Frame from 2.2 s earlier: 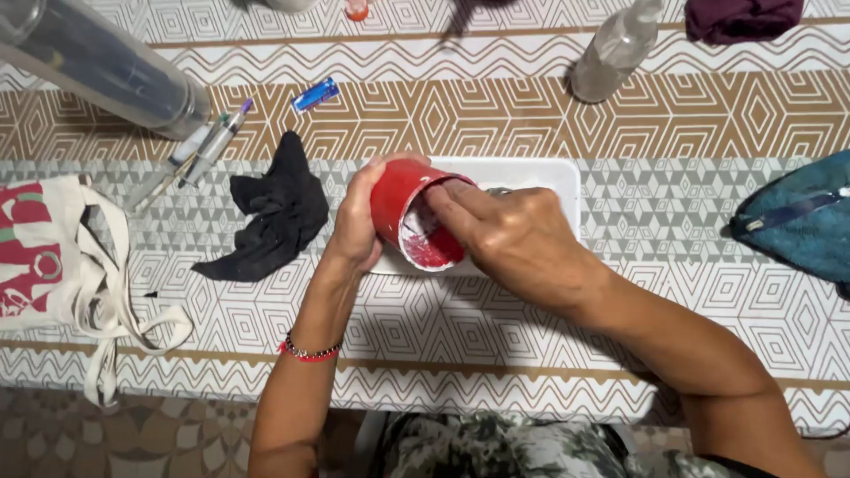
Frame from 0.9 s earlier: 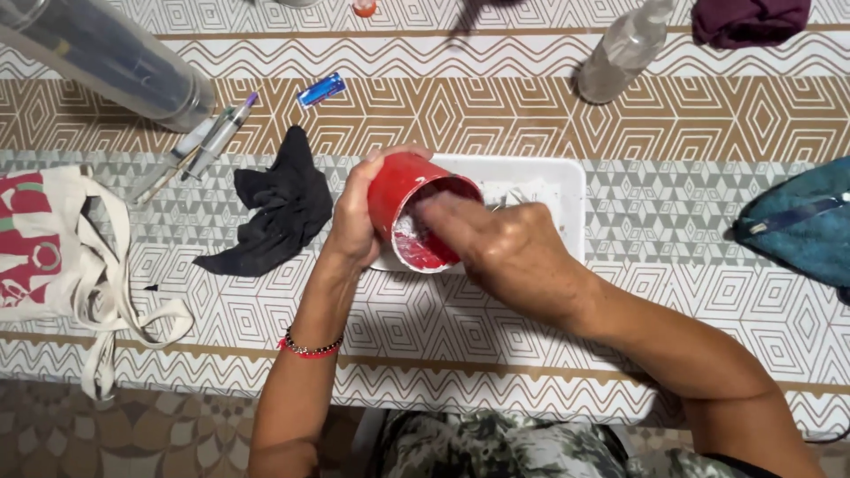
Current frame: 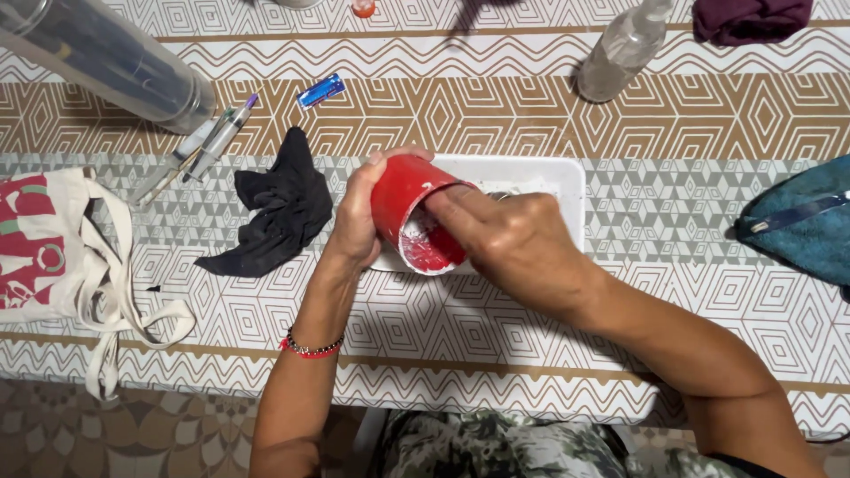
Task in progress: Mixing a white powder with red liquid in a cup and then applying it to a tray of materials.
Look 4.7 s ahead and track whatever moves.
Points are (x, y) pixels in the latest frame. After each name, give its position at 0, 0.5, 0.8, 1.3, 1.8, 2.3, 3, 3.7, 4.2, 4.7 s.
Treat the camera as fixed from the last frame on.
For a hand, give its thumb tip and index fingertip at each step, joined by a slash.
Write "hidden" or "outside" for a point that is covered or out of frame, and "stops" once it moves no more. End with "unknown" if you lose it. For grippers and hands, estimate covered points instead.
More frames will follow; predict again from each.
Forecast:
red plastic cup: (421, 212) (425, 209) (407, 199) (405, 194) (425, 206) (431, 209) (445, 209) (399, 179) (409, 198) (408, 214)
small metal blade: hidden hidden hidden hidden hidden (489, 212) (498, 214) (524, 191) (463, 215) hidden
left hand: (381, 153)/(424, 151) (384, 156)/(424, 150) (357, 158)/(400, 144) (352, 172)/(387, 137) (395, 215)/(399, 147) (447, 224)/(436, 166) (480, 236)/(465, 182) (368, 175)/(365, 110) (356, 149)/(399, 125) (384, 154)/(436, 162)
right hand: (449, 223)/(430, 206) (456, 236)/(450, 227) (451, 210)/(434, 183) (435, 216)/(446, 231) (453, 221)/(454, 229) (506, 227)/(497, 204) (510, 221)/(492, 202) (560, 198)/(543, 184) (501, 241)/(477, 225) (418, 209)/(407, 186)

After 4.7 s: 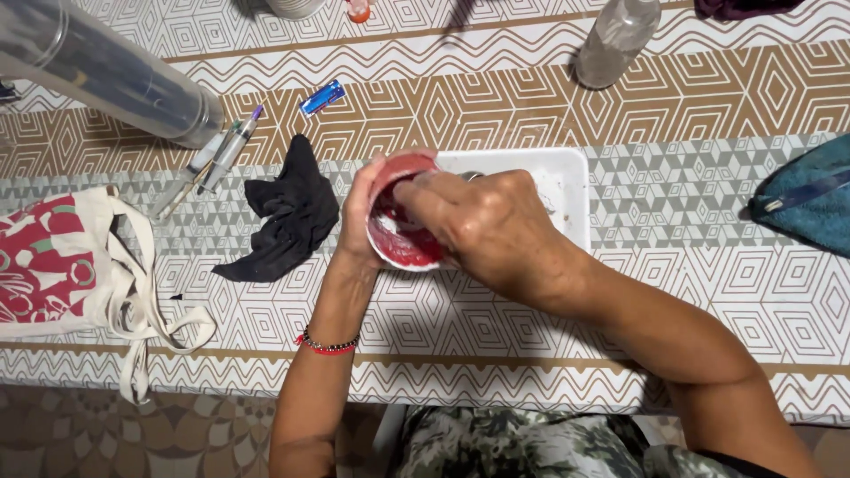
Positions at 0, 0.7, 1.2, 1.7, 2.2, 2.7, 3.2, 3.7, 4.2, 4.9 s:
red plastic cup: (408, 212) (418, 219) (416, 212) (409, 208) (419, 205) (411, 198) (402, 192) (417, 203) (430, 193) (417, 200)
small metal blade: hidden hidden (413, 212) (418, 205) (422, 198) hidden hidden hidden hidden hidden
left hand: (381, 155)/(432, 160) (386, 159)/(434, 168) (375, 156)/(423, 159) (368, 153)/(416, 155) (377, 153)/(424, 156) (365, 151)/(406, 139) (356, 140)/(387, 136) (367, 150)/(399, 143) (376, 161)/(418, 129) (365, 169)/(398, 136)
right hand: (413, 208)/(400, 185) (426, 229)/(437, 238) (440, 219)/(422, 206) (445, 197)/(417, 186) (459, 198)/(436, 192) (420, 203)/(413, 191) (416, 211)/(406, 200) (427, 218)/(418, 214) (456, 204)/(453, 209) (457, 205)/(456, 194)

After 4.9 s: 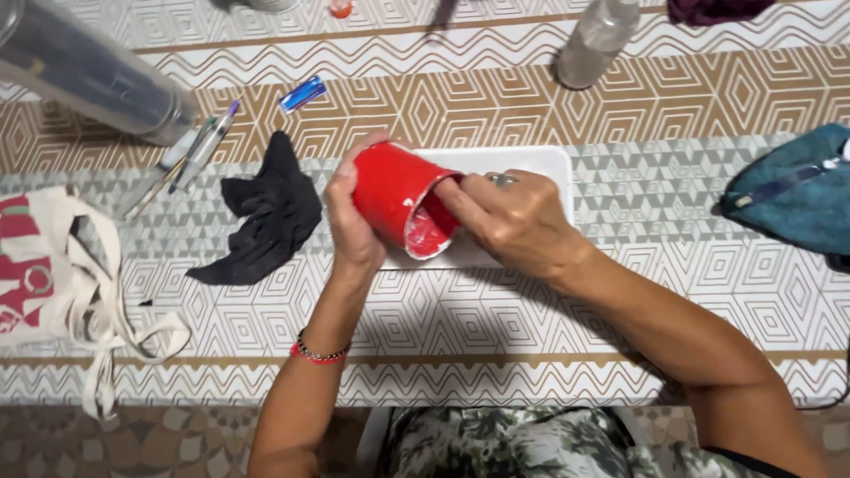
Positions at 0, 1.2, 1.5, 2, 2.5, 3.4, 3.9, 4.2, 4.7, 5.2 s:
red plastic cup: (405, 198) (388, 192) (382, 193) (383, 193) (405, 194) (411, 193) (417, 180) (355, 165) (378, 190) (408, 171)
small metal blade: hidden hidden hidden (399, 222) (432, 211) (490, 191) (491, 187) (487, 165) (422, 211) (537, 168)
left hand: (352, 166)/(384, 133) (329, 166)/(358, 140) (324, 163)/(353, 136) (313, 159)/(351, 128) (347, 156)/(379, 137) (417, 184)/(405, 134) (443, 181)/(429, 129) (283, 144)/(311, 113) (307, 151)/(350, 117) (338, 148)/(363, 123)
right hand: (448, 202)/(446, 191) (442, 201)/(422, 176) (436, 229)/(413, 198) (422, 234)/(396, 213) (439, 208)/(426, 183) (536, 186)/(497, 186) (510, 191)/(525, 196) (554, 186)/(508, 149) (440, 240)/(437, 215) (572, 181)/(561, 171)

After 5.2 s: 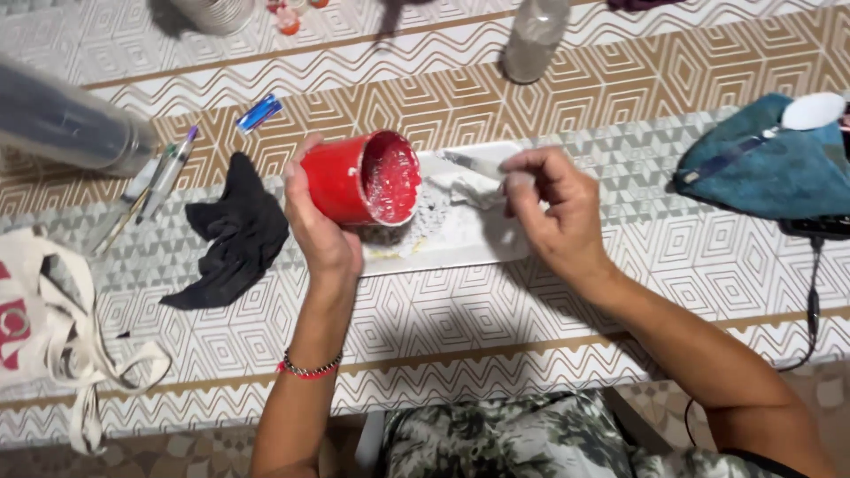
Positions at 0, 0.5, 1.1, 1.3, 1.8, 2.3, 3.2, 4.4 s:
red plastic cup: (361, 179) (590, 140) (720, 127) (682, 133) (442, 171) (361, 198) (366, 202) (362, 207)
small metal blade: (481, 166) (500, 185) (521, 206) (521, 206) (521, 206) hidden hidden hidden
spoon with dark blue handle: (744, 146) (744, 146) (764, 139) (806, 144) (678, 221) (407, 223) (417, 216) (424, 200)
left hand: (287, 165)/(313, 137) (565, 138)/(545, 123) (689, 100)/(672, 98) (619, 114)/(646, 103) (375, 129)/(405, 92) (316, 153)/(345, 135) (303, 154)/(346, 128) (301, 155)/(344, 145)
right hand: (517, 175)/(506, 166) (613, 202)/(612, 198) (757, 162)/(763, 141) (791, 194)/(793, 162) (757, 262)/(792, 246) (432, 241)/(397, 238) (426, 225)/(440, 214) (425, 204)/(444, 190)

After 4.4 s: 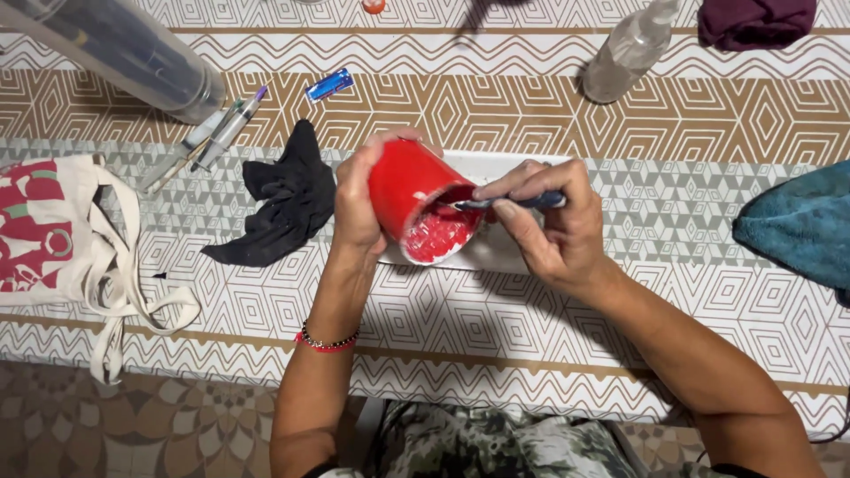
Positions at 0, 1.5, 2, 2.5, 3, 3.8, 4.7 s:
red plastic cup: (422, 199) (427, 209) (426, 210) (438, 209) (435, 200) (413, 184) (441, 217)
spoon with dark blue handle: (486, 203) (483, 226) (479, 215) (479, 235) (474, 226) (497, 191) (489, 211)
left hand: (375, 136)/(415, 133) (370, 155)/(410, 142) (369, 153)/(412, 143) (394, 144)/(440, 150) (392, 139)/(431, 141) (358, 186)/(408, 119) (412, 149)/(457, 169)
right hand: (496, 208)/(518, 197) (492, 241)/(503, 241) (495, 222)/(517, 217) (514, 251)/(511, 257) (513, 224)/(513, 247) (545, 210)/(547, 223) (522, 205)/(528, 228)

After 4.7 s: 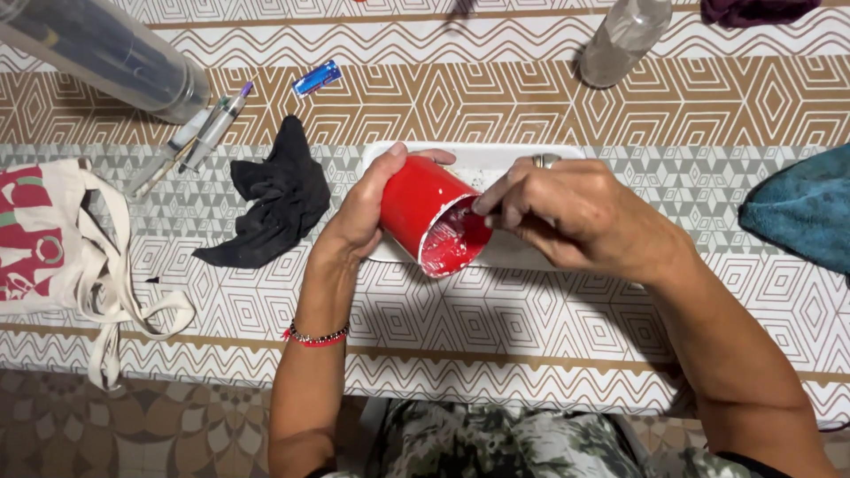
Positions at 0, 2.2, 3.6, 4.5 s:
red plastic cup: (434, 214) (428, 207) (418, 178) (439, 183)
spoon with dark blue handle: (481, 208) (480, 224) (542, 172) (525, 165)
left hand: (402, 144)/(449, 162) (385, 139)/(437, 154) (436, 175)/(408, 108) (484, 201)/(447, 130)
right hand: (516, 201)/(523, 224) (511, 216)/(519, 243) (548, 139)/(568, 148) (530, 128)/(547, 130)

